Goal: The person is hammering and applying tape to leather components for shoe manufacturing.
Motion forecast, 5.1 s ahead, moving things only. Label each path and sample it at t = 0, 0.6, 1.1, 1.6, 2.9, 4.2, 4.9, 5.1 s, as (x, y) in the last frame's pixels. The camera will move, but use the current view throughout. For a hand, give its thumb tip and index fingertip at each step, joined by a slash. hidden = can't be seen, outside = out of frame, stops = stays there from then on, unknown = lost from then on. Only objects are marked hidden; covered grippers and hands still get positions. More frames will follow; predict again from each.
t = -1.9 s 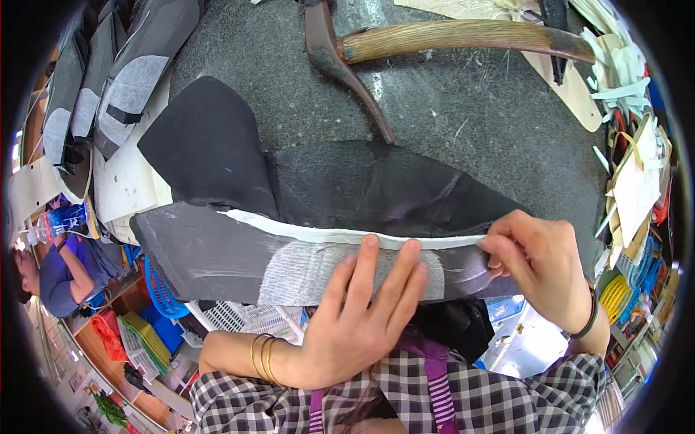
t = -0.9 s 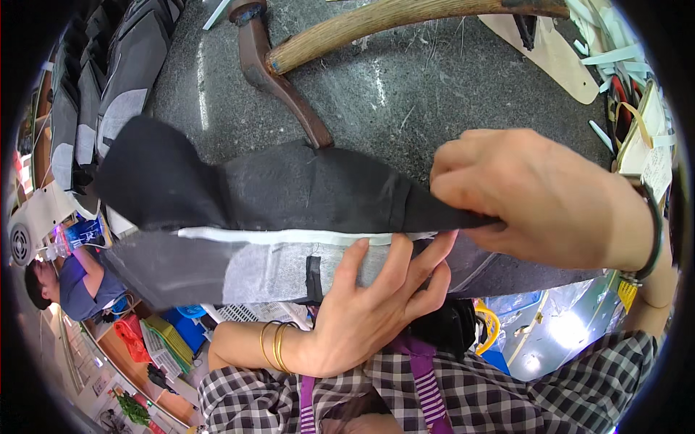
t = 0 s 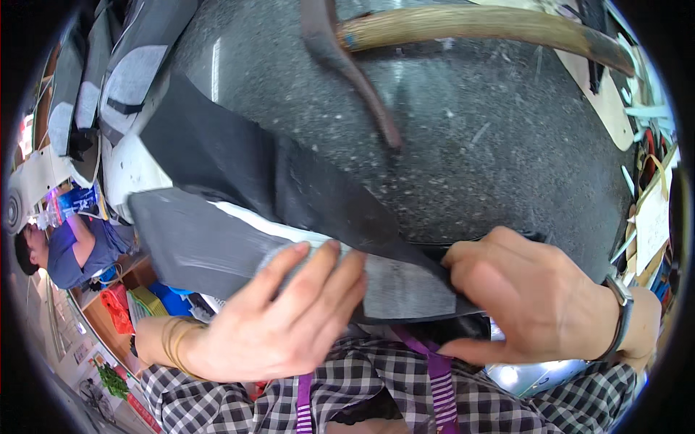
black and grey leather shoe upper: (337, 233) (336, 252) (289, 271) (314, 271) (313, 336) (277, 267) (304, 257) (328, 304)
left hand: (322, 313)/(349, 280) (288, 310)/(307, 277) (242, 220)/(220, 199) (240, 252)/(249, 237) (264, 348)/(286, 345) (392, 299)/(390, 292) (309, 296)/(332, 258) (300, 322)/(325, 305)
right hand: (472, 323)/(476, 301) (422, 312)/(382, 251) (351, 303)/(337, 282) (335, 310)/(339, 311) (459, 362)/(435, 348) (467, 272)/(453, 256) (489, 301)/(453, 295) (593, 295)/(562, 279)

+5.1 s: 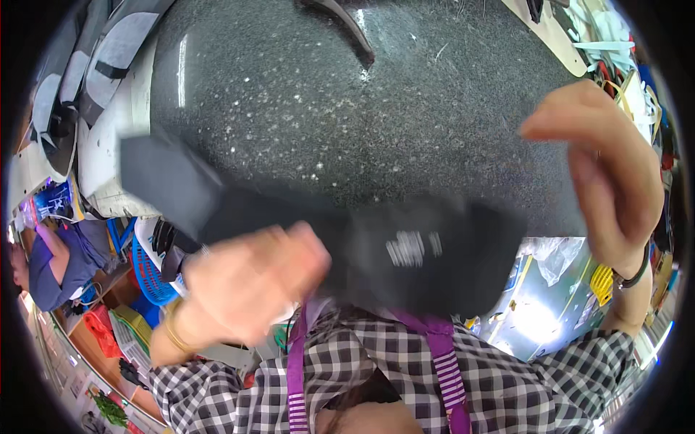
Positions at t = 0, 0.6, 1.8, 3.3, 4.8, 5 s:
wooden-handled cobbler's hammer: (345, 22) (345, 22) (332, 4) (467, 117) (339, 217) (325, 265)
black and grey leather shoe upper: (315, 239) (317, 272) hidden hidden hidden hidden
black and grey leather shoe upper: (119, 49) (86, 76) (312, 266) (307, 205) (296, 218) (311, 217)
right hand: (581, 154)/(543, 129) outside (370, 6)/outside (437, 128)/(459, 101) (305, 216)/(324, 194) (309, 256)/(313, 235)

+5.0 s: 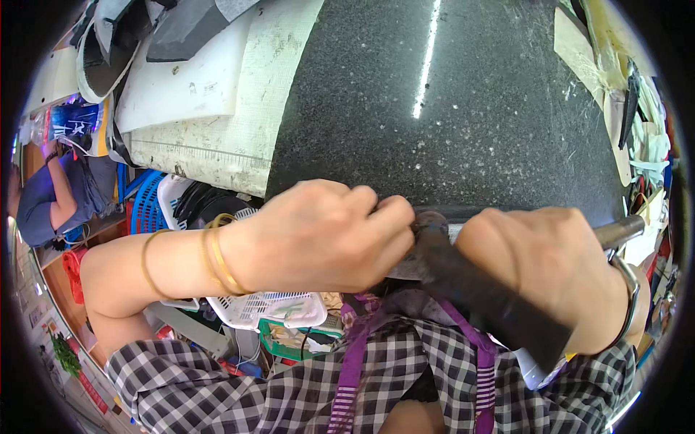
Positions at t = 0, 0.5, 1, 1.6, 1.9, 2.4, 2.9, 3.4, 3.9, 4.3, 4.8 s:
wooden-handled cobbler's hammer: (478, 291) (551, 218) (509, 213) (504, 209) (460, 191) (550, 89) stops
black and grey leather shoe upper: (418, 244) (477, 209) (431, 204) (426, 217) (426, 215) (491, 189) (472, 178) stops
left hand: (364, 241)/(369, 228) (429, 190)/(442, 175) (374, 170)/(392, 154) (374, 200)/(387, 175) (366, 196)/(370, 175) (509, 207)/(530, 185) (442, 238)/(458, 219) outside outside unknown
right hand: (468, 283)/(486, 267) (534, 224)/(540, 205) (488, 213)/(504, 193) (480, 191)/(481, 182) (459, 194)/(459, 164) (523, 231)/(531, 181) outside outside outside unknown

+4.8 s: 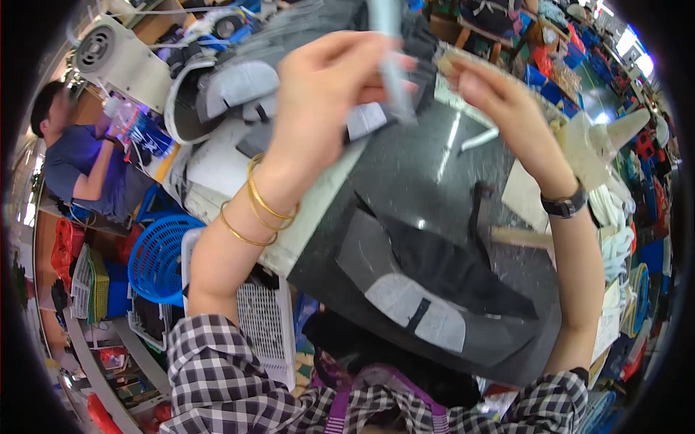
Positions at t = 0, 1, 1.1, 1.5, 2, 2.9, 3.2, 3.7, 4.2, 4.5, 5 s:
black and grey leather shoe upper: (429, 293) (419, 292) (420, 292) (418, 304) (414, 299) (389, 300) (392, 298) (384, 302) (412, 299) (403, 295) (399, 317)
white foam tape strip: (389, 60) (397, 291) (396, 292) (419, 310) (416, 301) (402, 312) (405, 311) (388, 312) (395, 305) (390, 300) (361, 301)
left hand: (382, 39)/(396, 45) (369, 330)/(373, 292) (371, 333)/(376, 294) (373, 333)/(374, 297) (401, 339)/(411, 320) (404, 369)/(423, 344) (418, 367)/(433, 344) (429, 370)/(453, 357) (439, 368)/(457, 361) (428, 367)/(443, 355) (374, 354)/(398, 335)
right hand: (458, 84)/(451, 62) (391, 289)/(396, 306) (393, 293)/(399, 308) (437, 330)/(445, 325) (430, 316)/(450, 319) (472, 360)/(489, 361) (475, 351)/(488, 354) (484, 334)/(500, 327) (493, 338)/(497, 325) (479, 355)/(479, 343) (460, 370)/(458, 354)

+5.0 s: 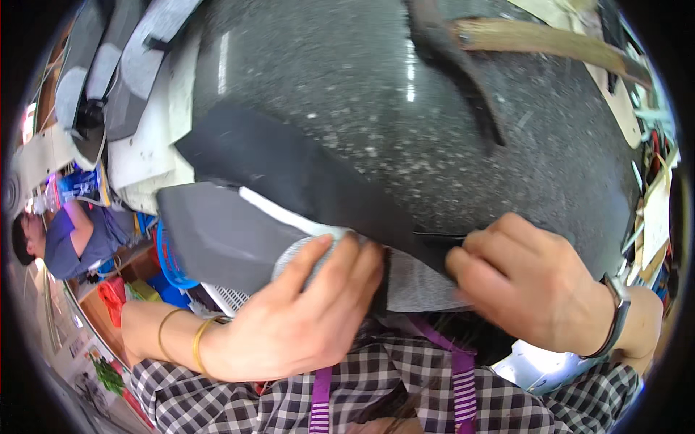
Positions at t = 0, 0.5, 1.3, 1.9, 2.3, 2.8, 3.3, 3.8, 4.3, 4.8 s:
wooden-handled cobbler's hammer: (483, 35) (483, 35) (483, 35) (483, 35) (483, 35) (483, 35) (483, 35) (483, 35) (483, 35) (516, 71)
black and grey leather shoe upper: (364, 233) (360, 248) (372, 262) (364, 263) (383, 267) (375, 283) (332, 322) (332, 322) hidden hidden
black and grey leather shoe upper: (154, 38) (154, 38) (154, 38) (154, 38) (154, 38) (154, 38) (177, 58) (198, 21) (205, 139) (292, 290)
left hand: (339, 304)/(364, 267) (291, 314)/(314, 267) (262, 225)/(274, 202) (263, 287)/(276, 252) (341, 308)/(365, 271) (356, 327)/(369, 318) outside (176, 8)/outside (181, 140)/(172, 122) (344, 299)/(355, 266)
right hand: (478, 313)/(471, 286) (422, 302)/(402, 251) (364, 296)/(356, 297) (345, 319)/(343, 305) (489, 300)/(482, 261) (470, 334)/(457, 316) (332, 45)/(286, 27) outside (199, 26)/(189, 5) (468, 75)/(463, 55)

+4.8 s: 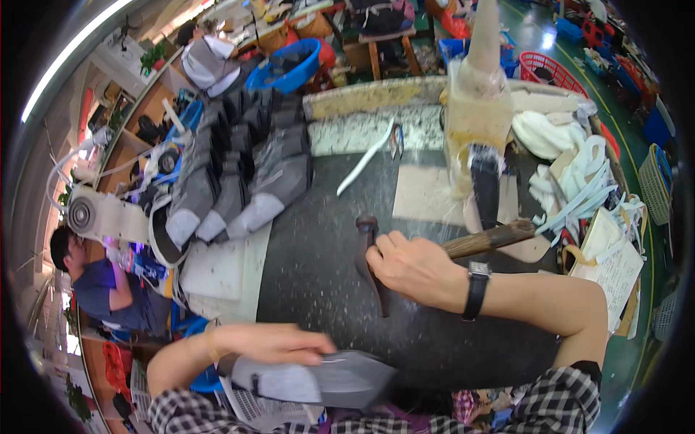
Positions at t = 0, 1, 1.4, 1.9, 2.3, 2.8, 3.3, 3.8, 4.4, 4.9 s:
wooden-handled cobbler's hammer: (418, 256) (469, 347) (476, 316) (443, 356) (419, 364) (402, 373) (380, 370) (396, 379) (383, 373) (354, 403)
black and grey leather shoe upper: (299, 382) (350, 357) (365, 358) (363, 364) (365, 362) (377, 366) (372, 369) (360, 366) (352, 366) (373, 361)
left hand: (321, 366)/(331, 359) (407, 328)/(412, 318) (387, 347)/(400, 332) (366, 346)/(377, 332) (345, 350)/(359, 339) (335, 356)/(340, 343) (325, 364)/(332, 354) (327, 350)/(330, 343) (325, 349)/(329, 338) (338, 345)/(334, 338)
right hand: (389, 267)/(385, 258) (456, 348)/(455, 337) (460, 324)/(458, 316) (423, 348)/(436, 336) (401, 364)/(414, 349) (388, 359)/(398, 348) (357, 371)/(365, 358) (382, 369)/(395, 356) (371, 374)/(373, 362) (353, 401)/(357, 389)

